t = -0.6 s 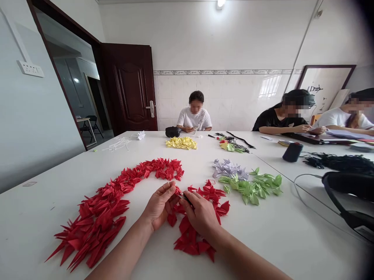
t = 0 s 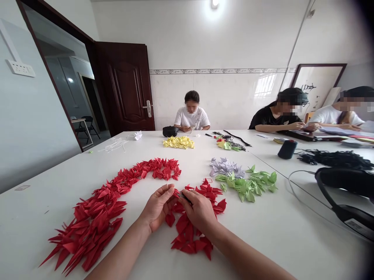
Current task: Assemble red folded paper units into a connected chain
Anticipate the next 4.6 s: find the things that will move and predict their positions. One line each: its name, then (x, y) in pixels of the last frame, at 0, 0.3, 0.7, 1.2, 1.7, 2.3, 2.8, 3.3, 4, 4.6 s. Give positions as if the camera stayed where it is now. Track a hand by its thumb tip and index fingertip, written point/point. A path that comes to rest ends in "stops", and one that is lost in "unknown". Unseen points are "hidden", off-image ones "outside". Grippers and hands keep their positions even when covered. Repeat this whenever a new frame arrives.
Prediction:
red folded paper unit: (176, 193) (175, 193) (175, 192) (177, 193) (176, 193) (175, 194) (169, 196) (157, 197) hidden hidden
red folded paper unit: hidden hidden hidden hidden hidden hidden hidden (144, 172) (163, 185) (172, 189)
left hand: (174, 189)/(173, 185) (172, 188)/(171, 186) (173, 189)/(172, 186) (175, 190)/(175, 187) (175, 190)/(174, 187) (173, 189)/(173, 186) (167, 188)/(167, 185) (146, 174)/(147, 168) (167, 185)/(165, 180) (167, 186)/(167, 179)
right hand: (182, 197)/(181, 199) (181, 197)/(183, 202) (181, 199)/(183, 204) (182, 197)/(182, 202) (182, 197)/(180, 199) (182, 197)/(179, 198) (185, 194)/(184, 191) (185, 196)/(184, 193) (181, 196)/(181, 192) (181, 199)/(179, 189)

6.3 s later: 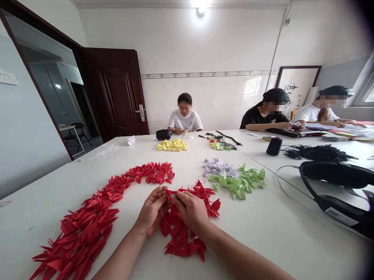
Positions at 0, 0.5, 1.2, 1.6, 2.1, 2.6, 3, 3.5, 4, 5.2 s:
left hand: (168, 195)/(166, 187) (164, 192)/(162, 184) (169, 197)/(171, 197) (170, 198)/(172, 201) (169, 197)/(171, 199) (169, 196)/(171, 197) (167, 195)/(170, 199) (158, 176)/(156, 168) unknown
right hand: (175, 199)/(176, 203) (175, 200)/(174, 199) (172, 202)/(173, 197) (169, 204)/(171, 197) (169, 203)/(170, 196) (168, 204)/(170, 197) (169, 205)/(170, 198) (170, 204)/(172, 194) (169, 202)/(172, 193) (174, 206)/(172, 195)

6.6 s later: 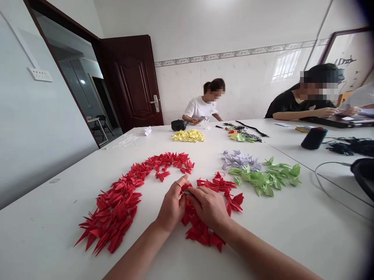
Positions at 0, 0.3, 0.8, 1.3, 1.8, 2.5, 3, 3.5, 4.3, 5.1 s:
small black thread snips: (188, 193) (186, 192) (199, 188) (195, 187) (192, 191) (187, 189) stops
red folded paper unit: (185, 187) (184, 186) (173, 191) (165, 195) hidden hidden hidden hidden hidden hidden
red folded paper unit: hidden hidden hidden (162, 174) (173, 181) (179, 182) (183, 186) stops
left hand: (183, 194)/(187, 175) (183, 195)/(186, 175) (176, 181)/(175, 175) (164, 175)/(164, 173) (173, 182)/(171, 178) (180, 187)/(179, 181) (184, 189)/(185, 181) (186, 190)/(189, 181) stops
right hand: (191, 195)/(187, 191) (191, 195)/(187, 190) (196, 189)/(193, 184) (195, 190)/(193, 183) (191, 193)/(188, 186) (190, 195)/(186, 187) (192, 193)/(187, 185) (192, 192)/(188, 184) (192, 192)/(188, 185) (192, 192)/(188, 187)

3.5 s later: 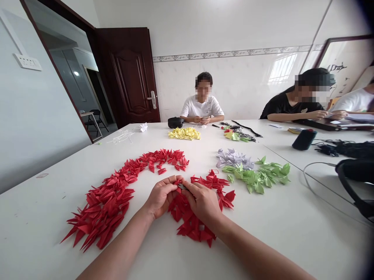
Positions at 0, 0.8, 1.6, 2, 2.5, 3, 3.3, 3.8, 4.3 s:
red folded paper unit: hidden hidden hidden hidden hidden (161, 169) (161, 169) (163, 168) (156, 164)
left hand: (178, 187)/(182, 178) (178, 186)/(181, 178) (178, 186)/(182, 178) (177, 184)/(179, 176) (179, 184)/(179, 181) (163, 171)/(159, 160) (163, 169)/(160, 162) (167, 169)/(167, 167) (159, 165)/(156, 160)

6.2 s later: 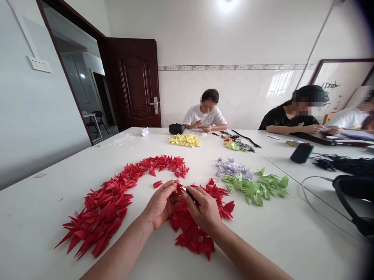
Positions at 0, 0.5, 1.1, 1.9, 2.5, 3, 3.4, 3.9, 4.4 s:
red folded paper unit: (179, 188) (181, 187) (182, 188) (168, 180) (163, 192) (163, 192) hidden hidden hidden
red folded paper unit: (157, 184) (157, 184) (157, 184) (158, 183) (158, 183) (170, 179) (181, 185) (182, 189) (182, 191)
left hand: (177, 185)/(178, 181) (179, 187)/(179, 185) (180, 188)/(179, 186) (168, 179)/(168, 176) (158, 184)/(158, 175) (172, 183)/(170, 171) (184, 192)/(183, 182) (183, 194)/(183, 186) (183, 195)/(181, 190)
right hand: (186, 195)/(182, 189) (187, 194)/(183, 193) (187, 194)/(184, 195) (190, 191)/(187, 188) (190, 192)/(188, 187) (188, 194)/(186, 188) (187, 193)/(184, 189) (187, 195)/(186, 193) (187, 195)/(188, 195)

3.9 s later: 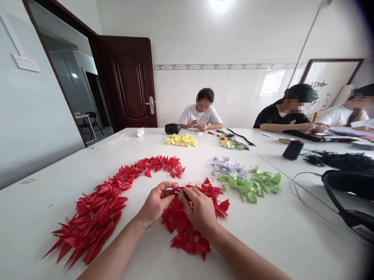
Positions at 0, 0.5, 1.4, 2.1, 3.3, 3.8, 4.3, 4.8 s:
red folded paper unit: (176, 190) (177, 191) (177, 191) (168, 180) hidden hidden hidden hidden
red folded paper unit: hidden hidden hidden hidden hidden (147, 172) (167, 186) (174, 189)
left hand: (178, 194)/(178, 186) (179, 195)/(176, 190) (178, 196)/(176, 191) (169, 184)/(168, 177) (158, 180)/(159, 174) (147, 173)/(148, 173) (166, 187)/(165, 187) (174, 192)/(174, 189)

